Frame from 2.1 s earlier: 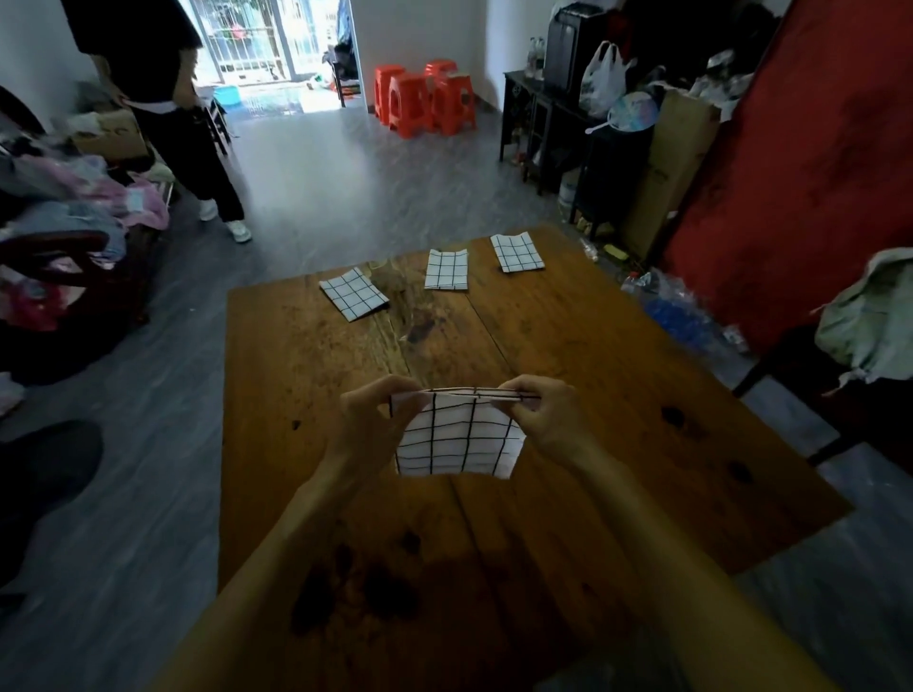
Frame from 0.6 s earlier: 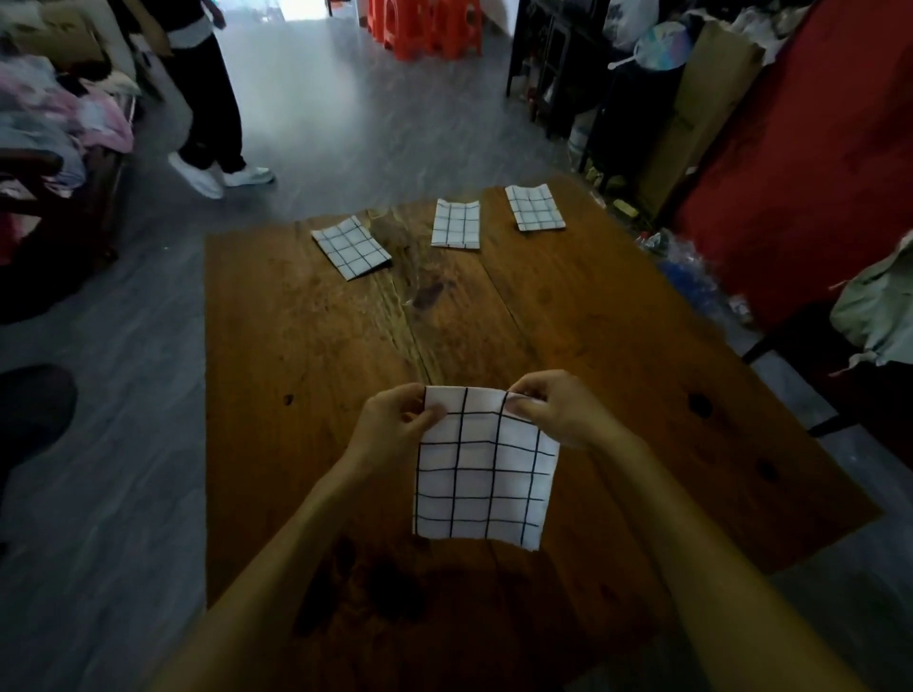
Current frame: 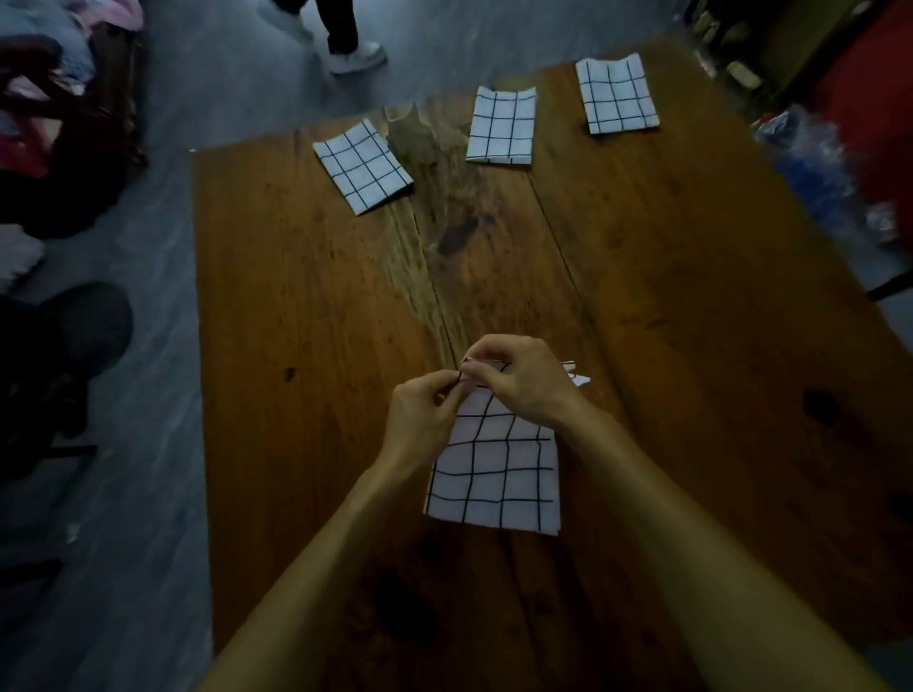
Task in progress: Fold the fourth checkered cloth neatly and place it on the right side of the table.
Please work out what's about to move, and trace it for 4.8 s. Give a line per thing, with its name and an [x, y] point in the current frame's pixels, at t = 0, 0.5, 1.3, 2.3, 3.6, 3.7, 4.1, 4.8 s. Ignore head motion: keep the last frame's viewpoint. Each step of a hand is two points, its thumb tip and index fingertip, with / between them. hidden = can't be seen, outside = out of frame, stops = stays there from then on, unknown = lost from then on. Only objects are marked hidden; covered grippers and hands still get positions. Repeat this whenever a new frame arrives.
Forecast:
white checkered cloth: [498, 457] [491, 413] [450, 437] [451, 439] [482, 458] stops
left hand: [470, 382]/[477, 381] [443, 429]/[456, 425] [425, 397]/[432, 395] [385, 387]/[383, 377] [419, 441]/[430, 427] [416, 456]/[430, 445] [425, 468]/[428, 433] [469, 464]/[451, 417]
right hand: [463, 364]/[463, 367] [496, 318]/[492, 322] [458, 410]/[461, 387] [520, 391]/[527, 372] [535, 428]/[527, 422] [538, 455]/[523, 448] [518, 467]/[501, 443] [482, 459]/[494, 411]

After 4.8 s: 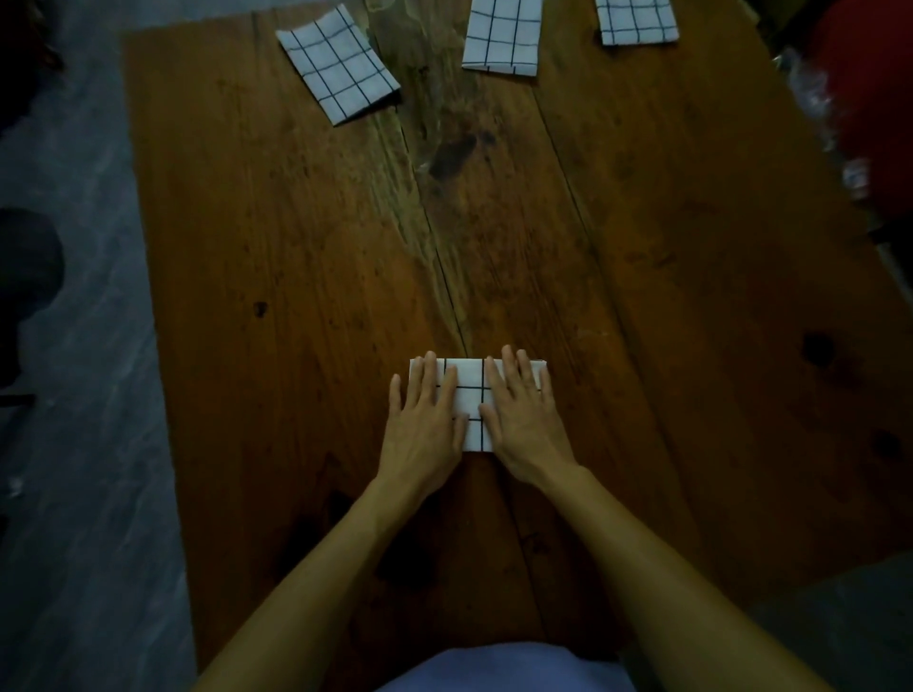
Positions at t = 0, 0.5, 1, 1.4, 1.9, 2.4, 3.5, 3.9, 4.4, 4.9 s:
white checkered cloth: [476, 404] [472, 404] [464, 400] [413, 414] outside outside outside [479, 683] [424, 573] [449, 578]
left hand: [468, 407]/[448, 358] [434, 380]/[417, 356] [434, 368]/[430, 341] [371, 385]/[362, 374] [111, 670]/[136, 604] outside [549, 650]/[498, 618] [377, 685]/[369, 561] [308, 478]/[315, 493] [437, 484]/[451, 505]
right hand: [484, 401]/[494, 351] [478, 393]/[478, 354] [458, 359]/[443, 355] [448, 370]/[443, 366] [414, 589]/[375, 583] [613, 551]/[525, 606] [523, 610]/[506, 581] [542, 577]/[528, 548] [558, 518]/[548, 530] [458, 493]/[435, 450]

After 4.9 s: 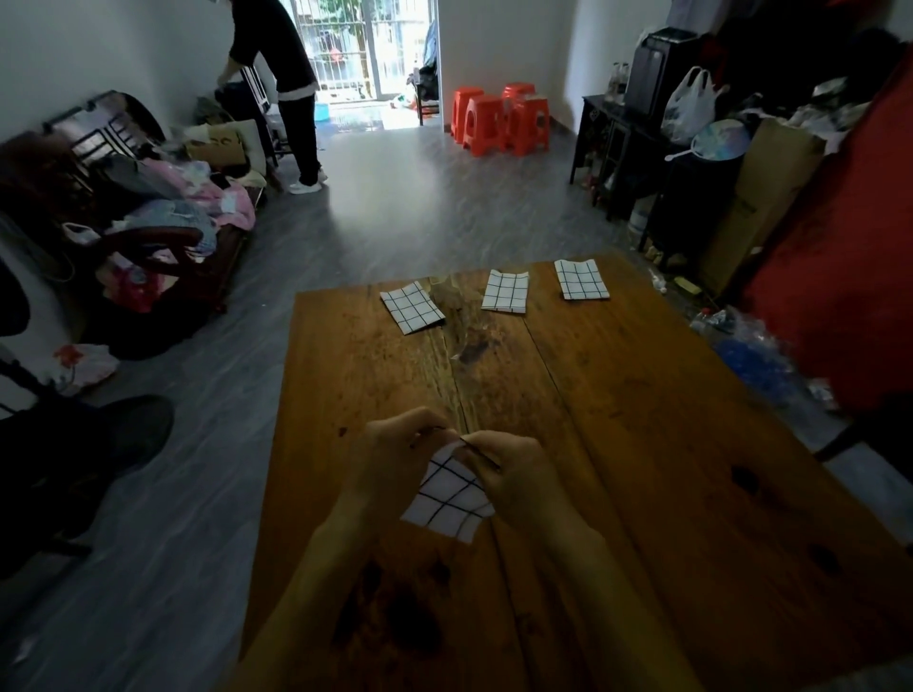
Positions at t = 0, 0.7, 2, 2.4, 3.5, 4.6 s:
white checkered cloth: [451, 495] [386, 434] [457, 495] [471, 470] [399, 602] outside
left hand: [448, 433]/[453, 434] [367, 386]/[368, 383] [460, 433]/[462, 429] [444, 445]/[441, 437] [340, 585]/[337, 572] outside
right hand: [458, 450]/[449, 437] [526, 462]/[517, 466] [464, 461]/[460, 441] [493, 438]/[486, 434] [432, 526]/[416, 522] outside

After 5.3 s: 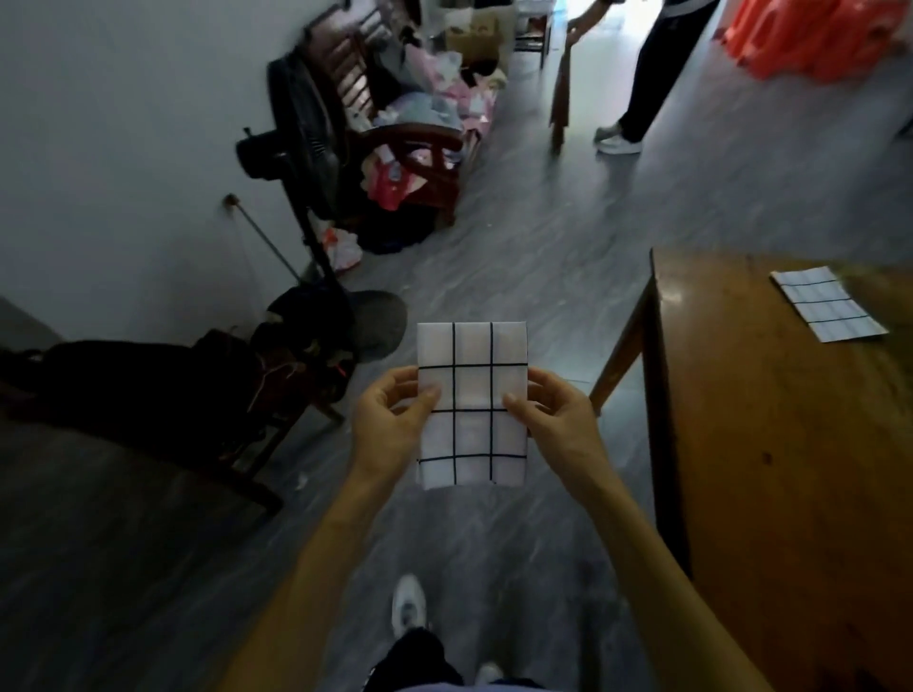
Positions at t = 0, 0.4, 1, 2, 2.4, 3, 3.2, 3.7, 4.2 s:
white checkered cloth: [472, 404] [513, 252] [574, 155] [735, 147] [739, 194] [735, 284] [733, 294] [743, 300] [739, 299]
left hand: [439, 385]/[430, 370] [488, 230]/[486, 222] [564, 133]/[566, 125] [747, 135]/[759, 134] [767, 192]/[778, 190] [769, 285]/[781, 299] [765, 295]/[776, 313] [779, 302]/[783, 319] [847, 294]/[859, 306]
right hand: [504, 393]/[509, 367] [534, 242]/[542, 226] [594, 151]/[607, 143] [742, 151]/[762, 149] [737, 206]/[748, 199] [724, 285]/[719, 302] [716, 292]/[706, 309] [721, 293]/[717, 308] [798, 283]/[801, 298]

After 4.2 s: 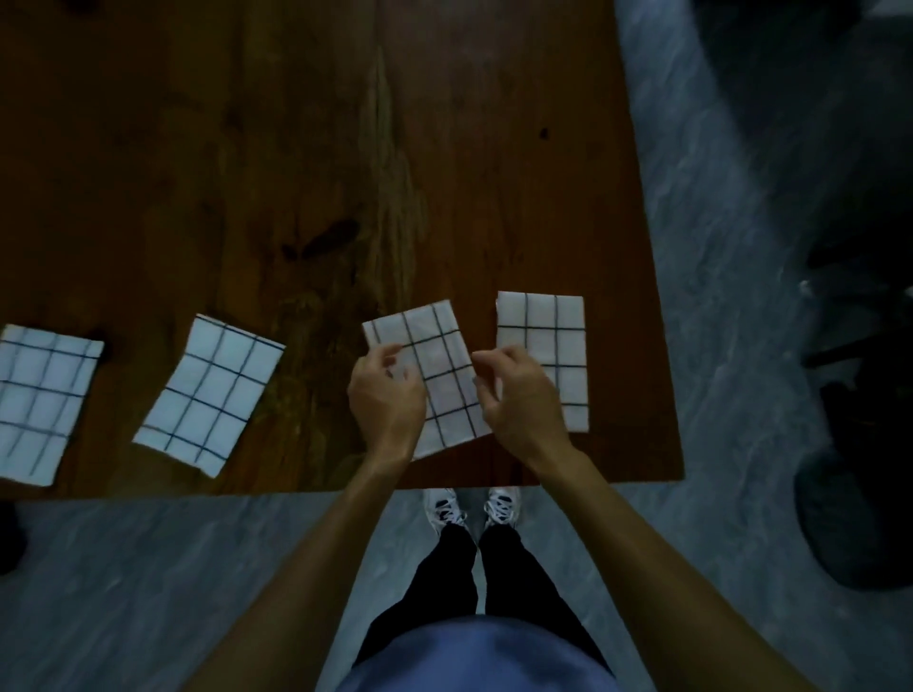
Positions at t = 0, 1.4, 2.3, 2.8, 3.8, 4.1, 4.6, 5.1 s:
white checkered cloth: [427, 378] [402, 367] stops
white checkered cloth: [210, 395] [210, 395] [210, 395] [223, 391] [253, 369] [234, 371] [227, 374] [227, 374]
left hand: [410, 362]/[398, 343] [372, 340]/[357, 310] [297, 389]/[278, 362] [190, 399]/[176, 360] [231, 376]/[220, 349] [154, 375]/[140, 349] [8, 414]/outside [22, 430]/[2, 388]
right hand: [475, 379]/[474, 350] [450, 359]/[458, 329] [349, 409]/[350, 366] [239, 399]/[271, 362] [258, 358]/[275, 320] [216, 363]/[230, 322] [33, 426]/[65, 379] [21, 440]/[47, 396]

